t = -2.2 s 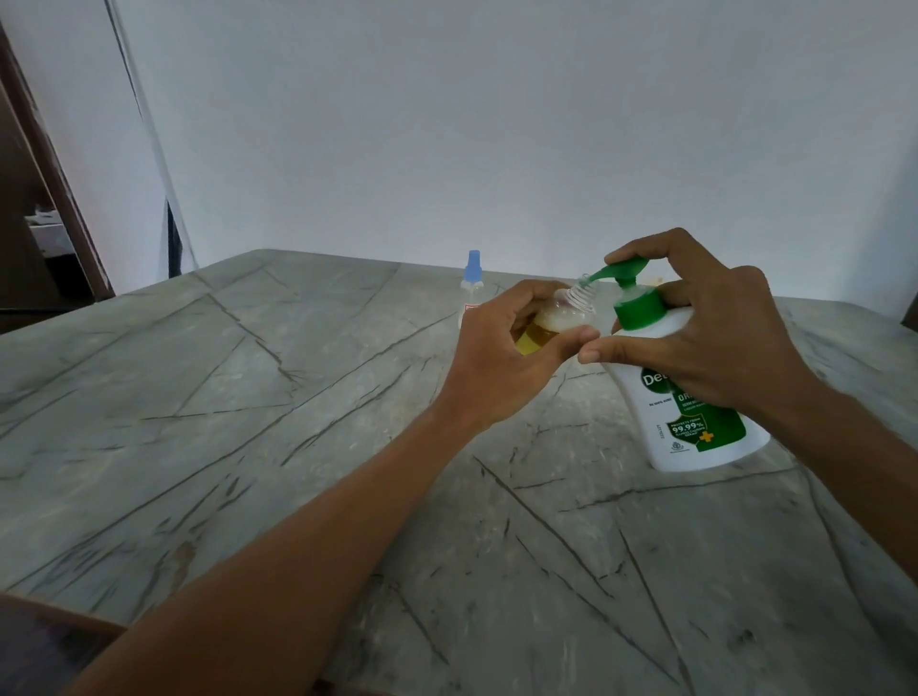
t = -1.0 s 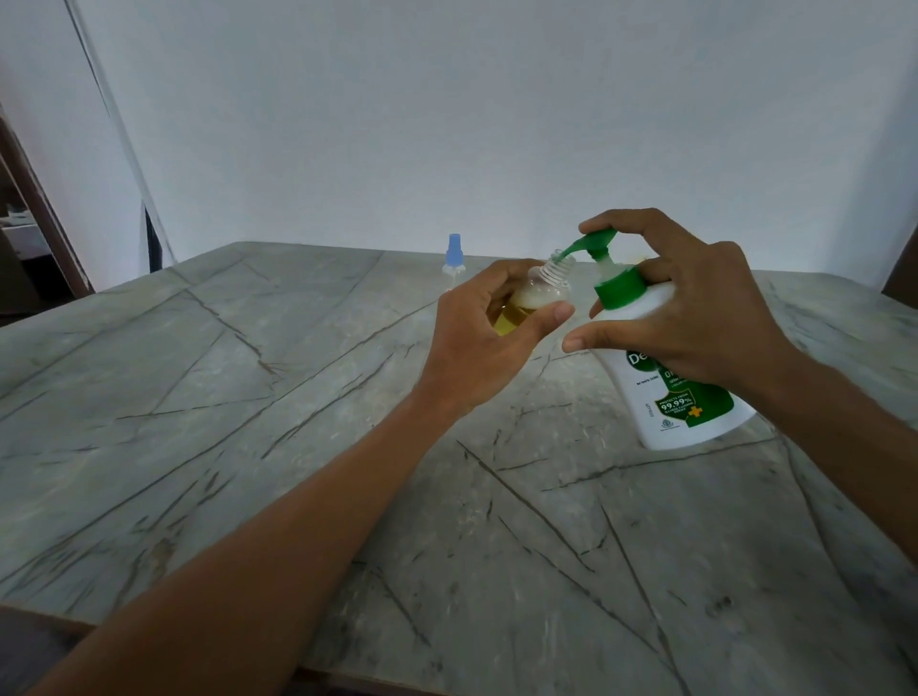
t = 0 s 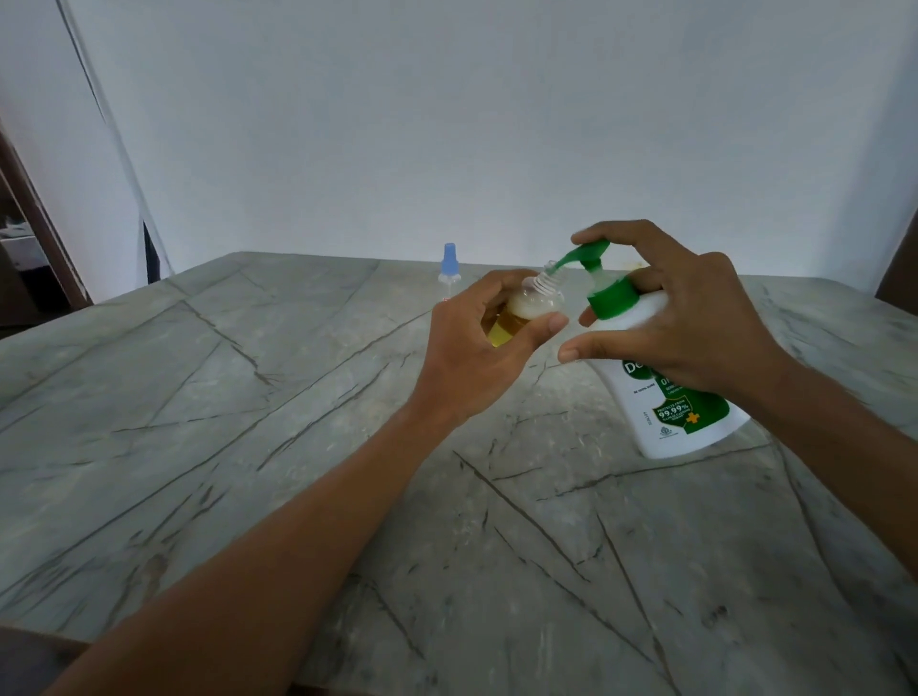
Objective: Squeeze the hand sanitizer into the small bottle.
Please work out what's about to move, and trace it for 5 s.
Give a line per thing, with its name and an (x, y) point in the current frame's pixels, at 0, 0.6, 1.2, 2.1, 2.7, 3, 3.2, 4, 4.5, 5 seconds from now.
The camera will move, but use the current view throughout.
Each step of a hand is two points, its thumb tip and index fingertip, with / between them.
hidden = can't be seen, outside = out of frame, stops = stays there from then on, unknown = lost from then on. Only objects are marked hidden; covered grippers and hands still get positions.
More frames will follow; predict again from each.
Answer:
small clear bottle with yellow liquid: (522, 311) (521, 316) (525, 322) (527, 322) (527, 322) (530, 330) (529, 325) stops
white Dettol sanitizer bottle with green pump: (658, 366) (660, 370) (674, 368) stops
left hand: (555, 315)/(534, 275) (558, 321)/(528, 276) (565, 327)/(535, 280) (569, 326)/(542, 276) (572, 326)/(541, 272) (572, 336)/(540, 287) (570, 326)/(539, 287) (568, 334)/(543, 289) (567, 330)/(542, 286) (564, 327)/(539, 282)
right hand: (563, 350)/(577, 231) (555, 355)/(574, 244) (564, 355)/(587, 243) (571, 356)/(586, 244) (574, 356)/(589, 236) (572, 354)/(596, 258) (570, 354)/(587, 243) (580, 362)/(600, 254) (579, 355)/(592, 244) (575, 366)/(581, 236)

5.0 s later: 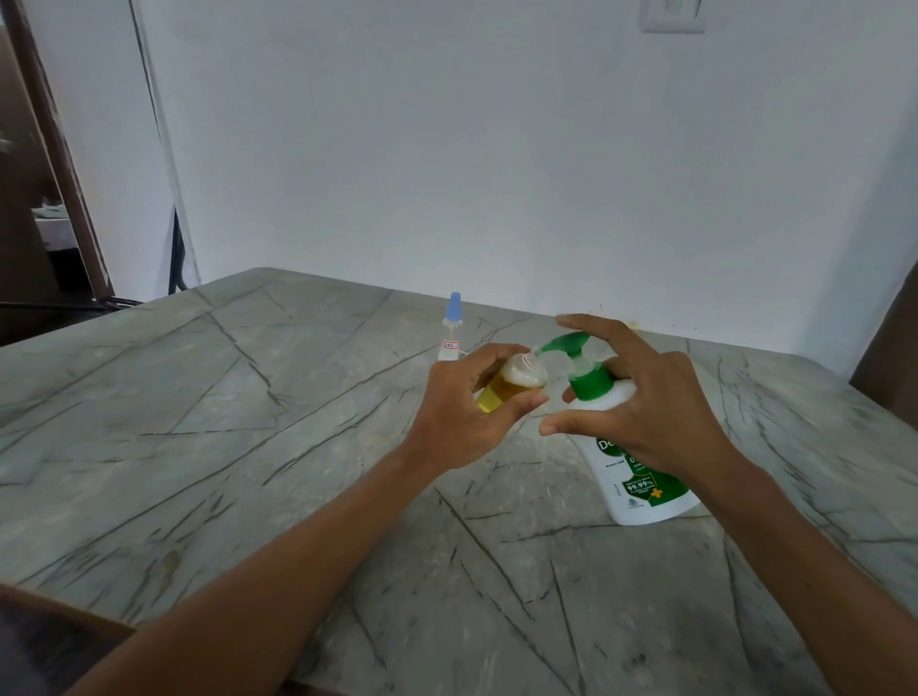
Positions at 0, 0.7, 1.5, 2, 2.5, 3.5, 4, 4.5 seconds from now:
right hand: (539, 431)/(557, 322) (535, 417)/(558, 335) (532, 418)/(558, 346) (534, 424)/(562, 352) (532, 419)/(561, 350) (531, 423)/(557, 339) (530, 420)/(552, 333) (533, 421)/(559, 345)

